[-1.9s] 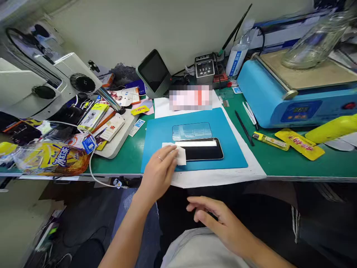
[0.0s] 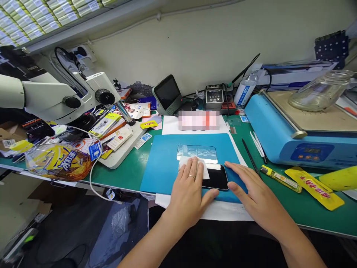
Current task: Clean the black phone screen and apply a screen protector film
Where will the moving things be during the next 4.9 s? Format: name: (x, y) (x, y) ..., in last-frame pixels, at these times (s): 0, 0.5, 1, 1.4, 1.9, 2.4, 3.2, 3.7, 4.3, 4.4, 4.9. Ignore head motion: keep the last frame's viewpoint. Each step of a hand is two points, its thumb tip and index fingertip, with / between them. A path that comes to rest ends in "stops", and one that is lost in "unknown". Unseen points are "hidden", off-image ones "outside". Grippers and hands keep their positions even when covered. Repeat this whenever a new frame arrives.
white cleaning wipe: (195, 167) (203, 174) (209, 177) (217, 176) (182, 171) (211, 179) (189, 176) (217, 178) (193, 175) (204, 175) (198, 176)
left hand: (222, 192)/(205, 163) (229, 205)/(215, 170) (233, 217)/(220, 178) (253, 214)/(233, 173) (198, 195)/(190, 169) (247, 222)/(223, 178) (219, 209)/(199, 173) (257, 225)/(230, 176) (222, 210)/(205, 172) (239, 217)/(217, 174) (226, 214)/(211, 175)
right hand: (227, 181)/(224, 163) (230, 181)/(225, 164) (227, 185)/(223, 165) (230, 183)/(224, 165) (231, 185)/(223, 164) (246, 195)/(224, 165) (239, 188)/(224, 165) (244, 186)/(226, 164) (233, 184)/(225, 164) (233, 184)/(224, 165) (238, 183)/(225, 164)

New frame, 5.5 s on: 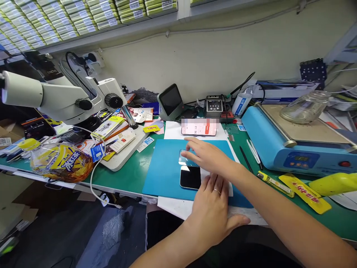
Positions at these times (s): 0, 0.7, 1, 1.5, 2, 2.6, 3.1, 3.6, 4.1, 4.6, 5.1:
white cleaning wipe: (216, 179) (213, 178) (188, 175) (212, 177) (212, 179) (198, 177) (220, 177) (198, 178) (215, 176) (214, 178) (201, 173)
left hand: (254, 219)/(230, 178) (240, 212)/(224, 177) (210, 201)/(198, 172) (242, 211)/(224, 174) (244, 218)/(225, 179) (221, 207)/(210, 174) (258, 212)/(233, 174) (224, 206)/(211, 174) (250, 208)/(227, 174) (246, 213)/(226, 176) (236, 203)/(213, 170)
right hand: (182, 152)/(187, 153) (194, 145)/(200, 148) (198, 145)/(204, 149) (193, 144)/(196, 146) (194, 142)/(194, 140) (195, 141)/(194, 139) (201, 142)/(201, 148) (198, 142)/(197, 143) (196, 142)/(195, 140) (202, 141)/(201, 143) (201, 143)/(200, 146)

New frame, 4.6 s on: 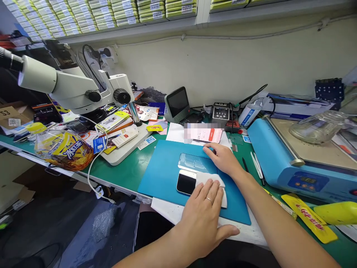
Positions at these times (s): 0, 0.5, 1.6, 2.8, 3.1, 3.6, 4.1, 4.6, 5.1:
white cleaning wipe: (211, 187) (199, 179) (201, 189) (217, 189) (190, 183) (216, 188) (203, 179) (191, 179) (197, 185)
left hand: (242, 228)/(225, 186) (232, 216)/(211, 178) (223, 229)/(215, 189) (257, 242)/(232, 190) (211, 217)/(203, 182) (252, 233)/(230, 188) (234, 215)/(214, 177) (215, 210)/(204, 177) (219, 222)/(210, 184)
right hand: (204, 147)/(202, 149) (203, 149)/(201, 151) (207, 150)/(208, 157) (203, 150)/(202, 154) (201, 148)/(200, 149) (203, 151)/(202, 154) (207, 151)/(210, 159) stops

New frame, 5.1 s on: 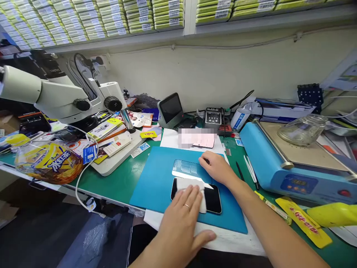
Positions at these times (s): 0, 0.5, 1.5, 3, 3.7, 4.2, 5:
white cleaning wipe: (191, 193) (208, 193) (156, 175) (151, 178) stops
clear screen protector: (192, 170) (192, 170) (192, 167) (196, 196) stops
left hand: (213, 232)/(204, 191) (247, 240)/(222, 191) (161, 183)/(165, 179) (181, 204)/(186, 179) stops
right hand: (200, 157)/(204, 165) (197, 160)/(201, 166) (196, 170)/(200, 171) (207, 208)/(202, 188) (207, 208)/(202, 190) (208, 208)/(204, 188) (206, 204)/(202, 185)

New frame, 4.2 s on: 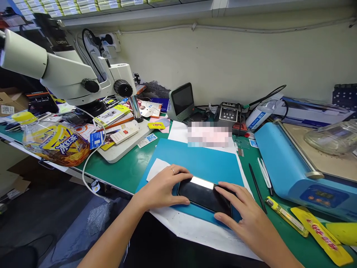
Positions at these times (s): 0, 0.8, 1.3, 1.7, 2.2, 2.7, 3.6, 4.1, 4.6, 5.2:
smartphone with lit pink screen: (209, 136) (209, 136) (209, 135) (210, 134) (213, 123) stops
right hand: (217, 209)/(215, 188) (216, 205)/(213, 184) (201, 129)/(199, 127) (204, 124)/(204, 125) (220, 112)/(218, 114) (224, 118)/(222, 120) (222, 117)/(220, 119) (223, 117)/(222, 119) (223, 116)/(219, 118) (220, 176)/(214, 162)

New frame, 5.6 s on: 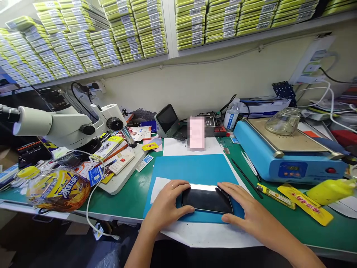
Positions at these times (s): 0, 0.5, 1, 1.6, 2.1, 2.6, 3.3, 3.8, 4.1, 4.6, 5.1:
left hand: (192, 208)/(193, 186) (192, 206)/(193, 186) (191, 202)/(191, 183) (172, 193)/(174, 187) (190, 207)/(189, 184) stops
right hand: (220, 212)/(215, 183) (222, 208)/(214, 186) (221, 207)/(214, 186) (223, 205)/(216, 183) (226, 210)/(223, 193) (228, 208)/(222, 191) (227, 214)/(223, 191) (224, 217)/(223, 192) (226, 214)/(222, 191) stops

